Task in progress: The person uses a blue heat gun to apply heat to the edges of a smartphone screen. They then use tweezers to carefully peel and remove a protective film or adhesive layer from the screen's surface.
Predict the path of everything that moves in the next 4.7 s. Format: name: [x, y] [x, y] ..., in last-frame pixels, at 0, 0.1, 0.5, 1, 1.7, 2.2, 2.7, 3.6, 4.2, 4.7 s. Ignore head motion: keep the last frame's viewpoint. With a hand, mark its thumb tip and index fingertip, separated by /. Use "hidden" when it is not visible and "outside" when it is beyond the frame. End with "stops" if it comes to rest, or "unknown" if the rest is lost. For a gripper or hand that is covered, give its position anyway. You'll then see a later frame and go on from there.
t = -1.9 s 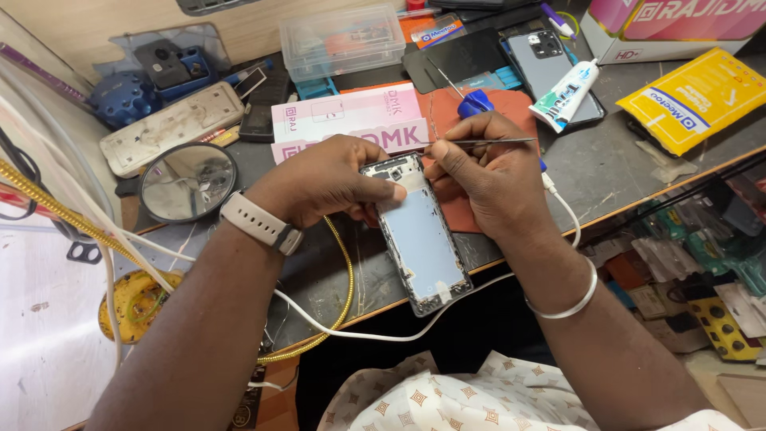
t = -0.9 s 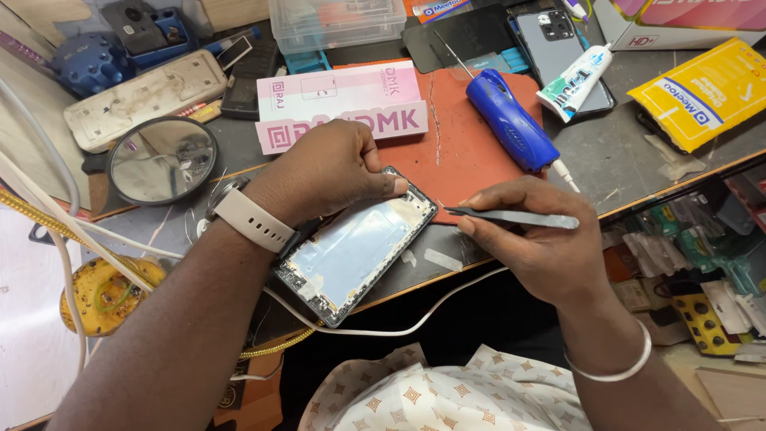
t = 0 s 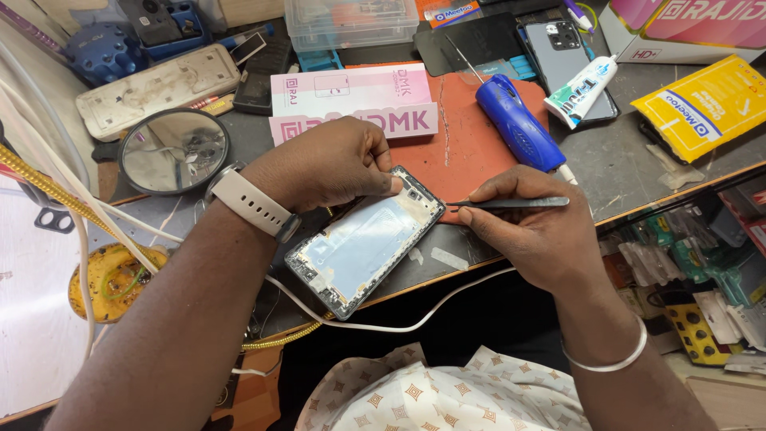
black tweezers: [507, 204] [504, 195] [500, 191] [478, 180] [482, 178] [464, 157] [458, 154] [488, 171] [458, 149] [456, 154]
right hand: [465, 214]/[475, 203] [461, 210]/[472, 200] [451, 209]/[461, 199] [442, 202]/[456, 192] [438, 200]/[454, 190] [428, 182]/[441, 171] [421, 179]/[434, 168] [437, 189]/[451, 178] [428, 176]/[440, 164] [421, 178]/[434, 166]

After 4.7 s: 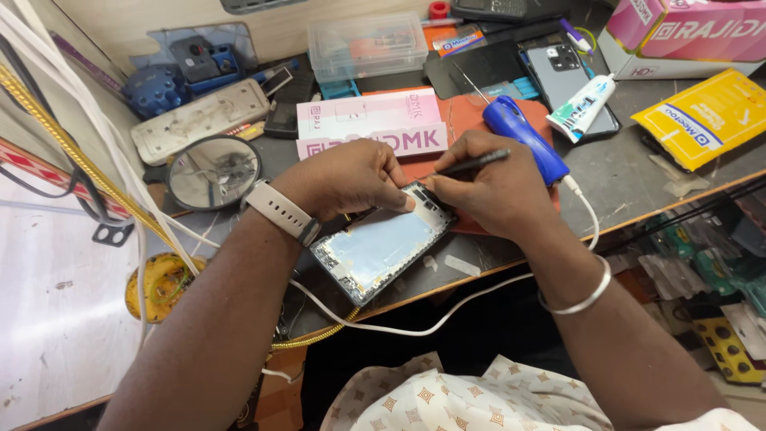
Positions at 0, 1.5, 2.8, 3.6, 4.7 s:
smartphone frame with pale blue panel: [383, 243] [380, 245] [382, 248] [396, 254] [410, 258]
black tweezers: [466, 165] [507, 210] [518, 221] [524, 184] [517, 224]
left hand: [408, 210]/[392, 195] [403, 210]/[391, 198] [411, 208]/[407, 186] [421, 186]/[415, 190] [423, 208]/[403, 212]
right hand: [434, 188]/[445, 177] [458, 224]/[471, 212] [476, 227]/[482, 214] [491, 190]/[492, 174] [488, 217]/[495, 213]

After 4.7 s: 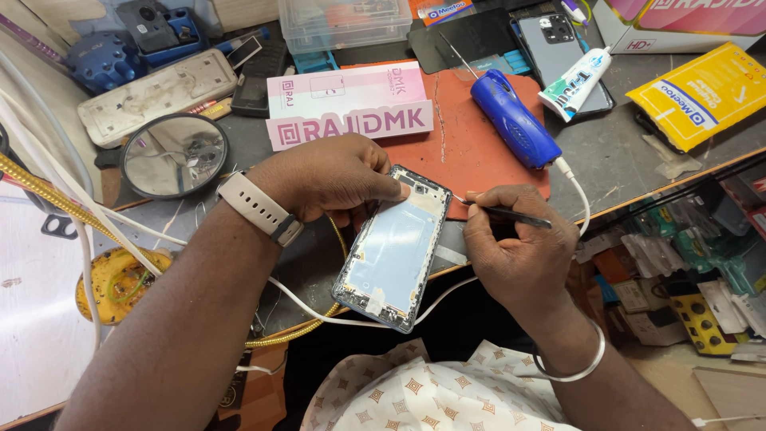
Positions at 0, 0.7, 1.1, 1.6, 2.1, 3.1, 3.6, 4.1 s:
smartphone frame with pale blue panel: [393, 248] [393, 249] [390, 247] [390, 247] [371, 243] stops
black tweezers: [505, 213] [501, 210] [515, 212] [520, 216] [525, 186] [511, 189] [507, 195] [498, 196]
right hand: [475, 205]/[482, 200] [472, 203]/[477, 199] [478, 200]/[487, 196] [488, 205]/[498, 187] [487, 191]/[492, 197] [473, 193]/[479, 199] [469, 191]/[476, 197] [459, 192]/[468, 199]

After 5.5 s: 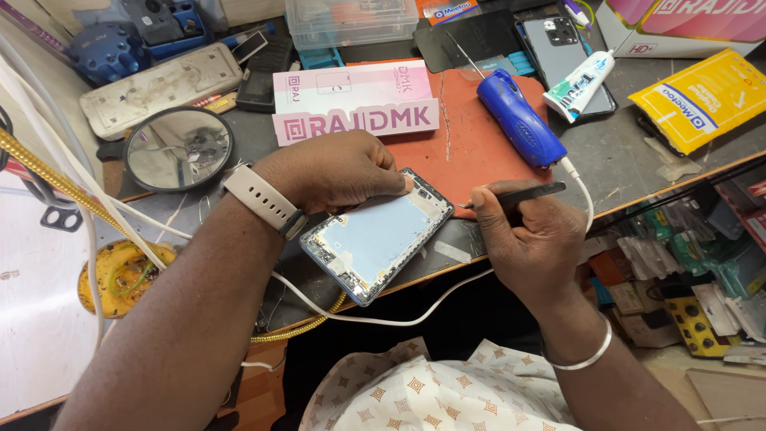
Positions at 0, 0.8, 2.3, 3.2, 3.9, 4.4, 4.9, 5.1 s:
black tweezers: [515, 196] [480, 173] [504, 214] [489, 223] [458, 194] [464, 203] [483, 215] [454, 190]
right hand: [479, 192]/[486, 199] [449, 176]/[456, 184] [467, 210]/[476, 209] [458, 211]/[466, 209] [436, 195]/[443, 194] [437, 199]/[444, 201] [446, 205]/[453, 202] [432, 193]/[440, 190]

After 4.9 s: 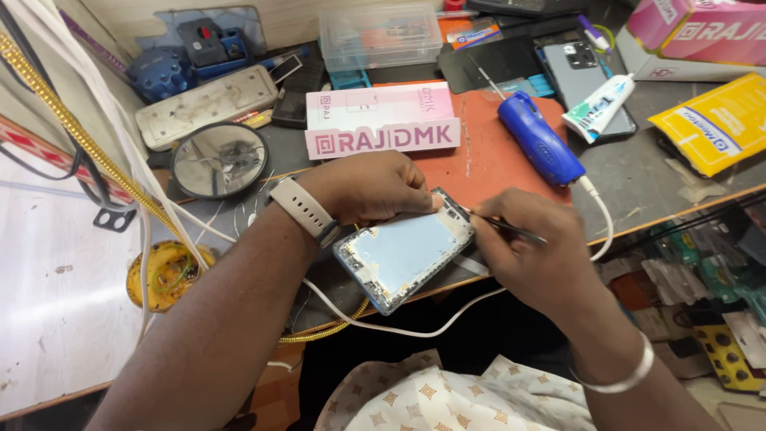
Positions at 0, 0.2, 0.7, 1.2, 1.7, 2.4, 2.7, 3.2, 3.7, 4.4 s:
smartphone frame with pale blue panel: [406, 249] [398, 248] [400, 256] [402, 260] [404, 243] [460, 157] [422, 156] [426, 177] stops
black tweezers: [506, 226] [478, 202] [493, 183] [493, 176] [502, 174] [572, 189] [531, 207] [571, 241] [549, 234] [551, 235]
left hand: [435, 205]/[406, 216] [437, 205]/[414, 221] [439, 219]/[409, 223] [451, 223]/[425, 230] [438, 199]/[427, 211] [359, 75]/[435, 81] [387, 116]/[417, 78] [406, 132]/[435, 110] [410, 120]/[434, 110] [407, 121]/[432, 112]
right hand: [470, 215]/[477, 213] [456, 204]/[465, 201] [461, 190]/[463, 183] [458, 185]/[457, 175] [465, 172]/[462, 159] [535, 173]/[552, 161] [511, 194]/[509, 179] [530, 227]/[537, 217] [511, 224]/[531, 225] [510, 226]/[529, 226]

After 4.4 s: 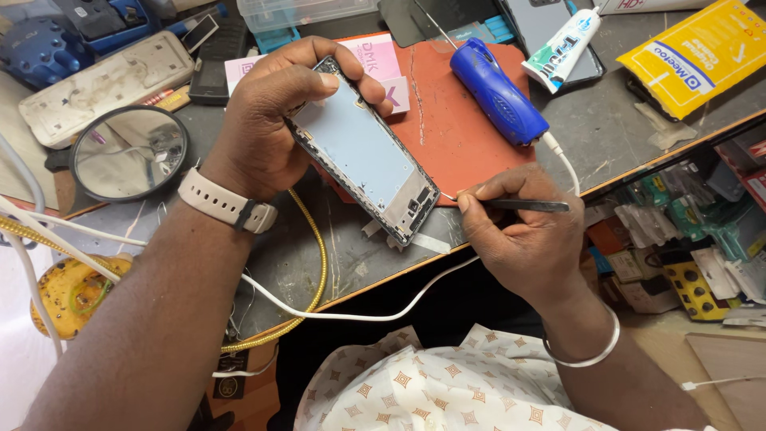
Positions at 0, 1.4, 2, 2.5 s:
black tweezers: [509, 204] [490, 239] [495, 239] [510, 234]
left hand: [323, 86]/[354, 72] [325, 87]/[354, 70] [324, 88]/[354, 68] [334, 88]/[366, 59]
right hand: [465, 197]/[485, 196] [455, 210]/[469, 219] [457, 210]/[472, 212] [483, 215]/[496, 198]

